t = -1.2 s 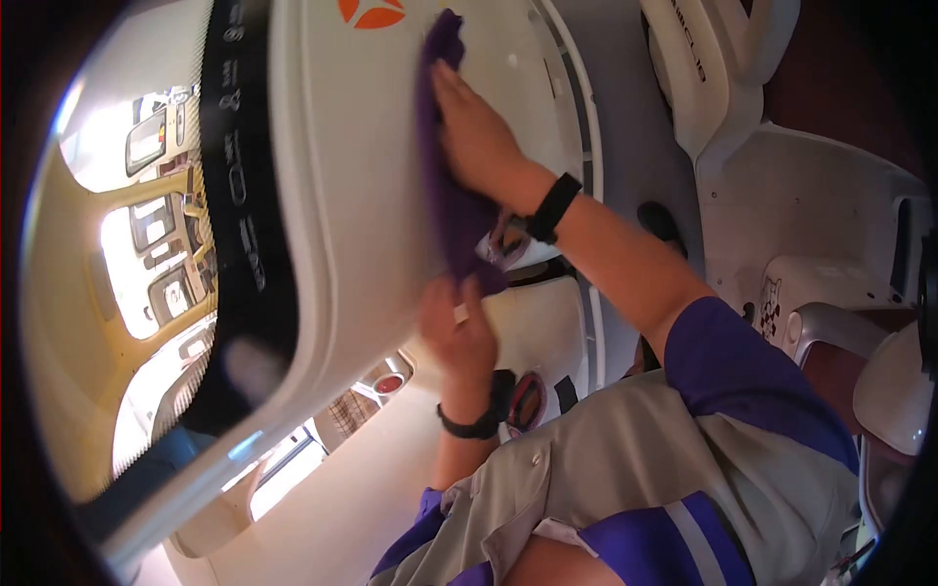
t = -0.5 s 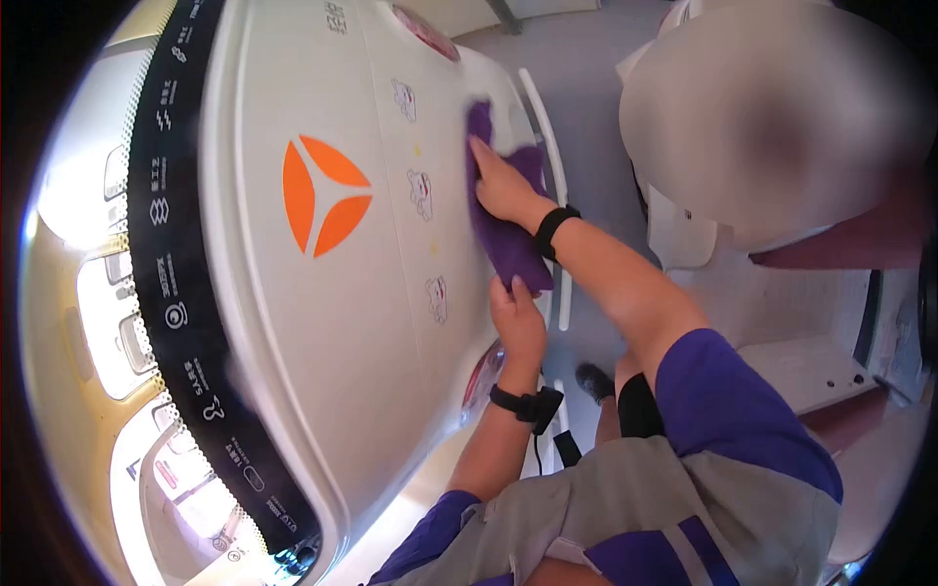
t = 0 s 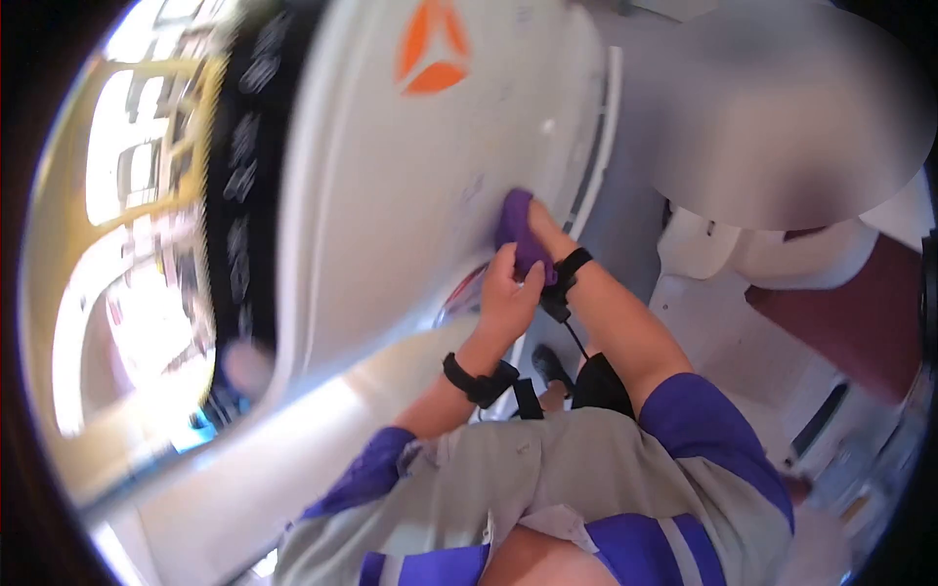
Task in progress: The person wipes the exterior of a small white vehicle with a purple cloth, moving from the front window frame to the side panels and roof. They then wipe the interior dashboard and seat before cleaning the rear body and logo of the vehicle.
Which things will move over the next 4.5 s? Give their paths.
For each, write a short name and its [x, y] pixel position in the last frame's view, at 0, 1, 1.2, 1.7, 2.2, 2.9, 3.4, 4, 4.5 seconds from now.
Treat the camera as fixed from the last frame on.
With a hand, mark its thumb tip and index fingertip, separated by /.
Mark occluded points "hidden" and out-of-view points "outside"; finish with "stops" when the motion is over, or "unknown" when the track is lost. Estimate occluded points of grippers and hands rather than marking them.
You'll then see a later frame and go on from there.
purple cloth: [519, 231] [295, 527] [345, 472] [257, 503] outside [265, 579] [360, 470] [383, 403] [374, 404]
left hand: [536, 265]/[531, 251] [330, 547]/[321, 548] [367, 507]/[362, 506] [306, 532]/[298, 536] outside [306, 577]/[303, 578] [390, 505]/[386, 499] [379, 445]/[375, 440] [380, 449]/[370, 438]
right hand: [513, 202]/[503, 206] [292, 509]/[264, 506] [331, 452]/[314, 438] [274, 501]/[236, 487] outside [261, 583]/[230, 585] [344, 447]/[339, 422] [391, 384]/[386, 367] [362, 377]/[363, 360]

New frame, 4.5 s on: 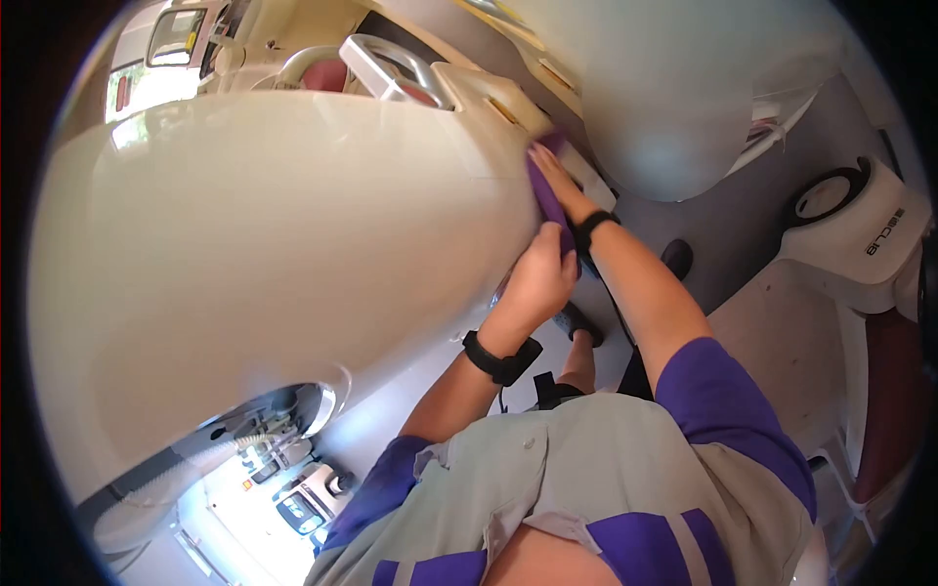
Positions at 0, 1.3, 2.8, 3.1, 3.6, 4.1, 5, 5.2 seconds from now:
purple cloth: [548, 195] [430, 397] [388, 412] [421, 370] [391, 376] [441, 344] [457, 338] [461, 338]
left hand: [570, 254]/[558, 233] [402, 396]/[398, 396] [375, 407]/[369, 413] [416, 357]/[409, 367] [382, 379]/[375, 388] [436, 339]/[435, 345] [438, 351]/[424, 358] [443, 350]/[431, 360]
right hand: [520, 159]/[519, 144] [444, 393]/[428, 401] [424, 411]/[405, 418] [452, 383]/[435, 380] [444, 374]/[425, 370] [476, 358]/[460, 357] [531, 348]/[516, 339] [528, 342]/[514, 332]

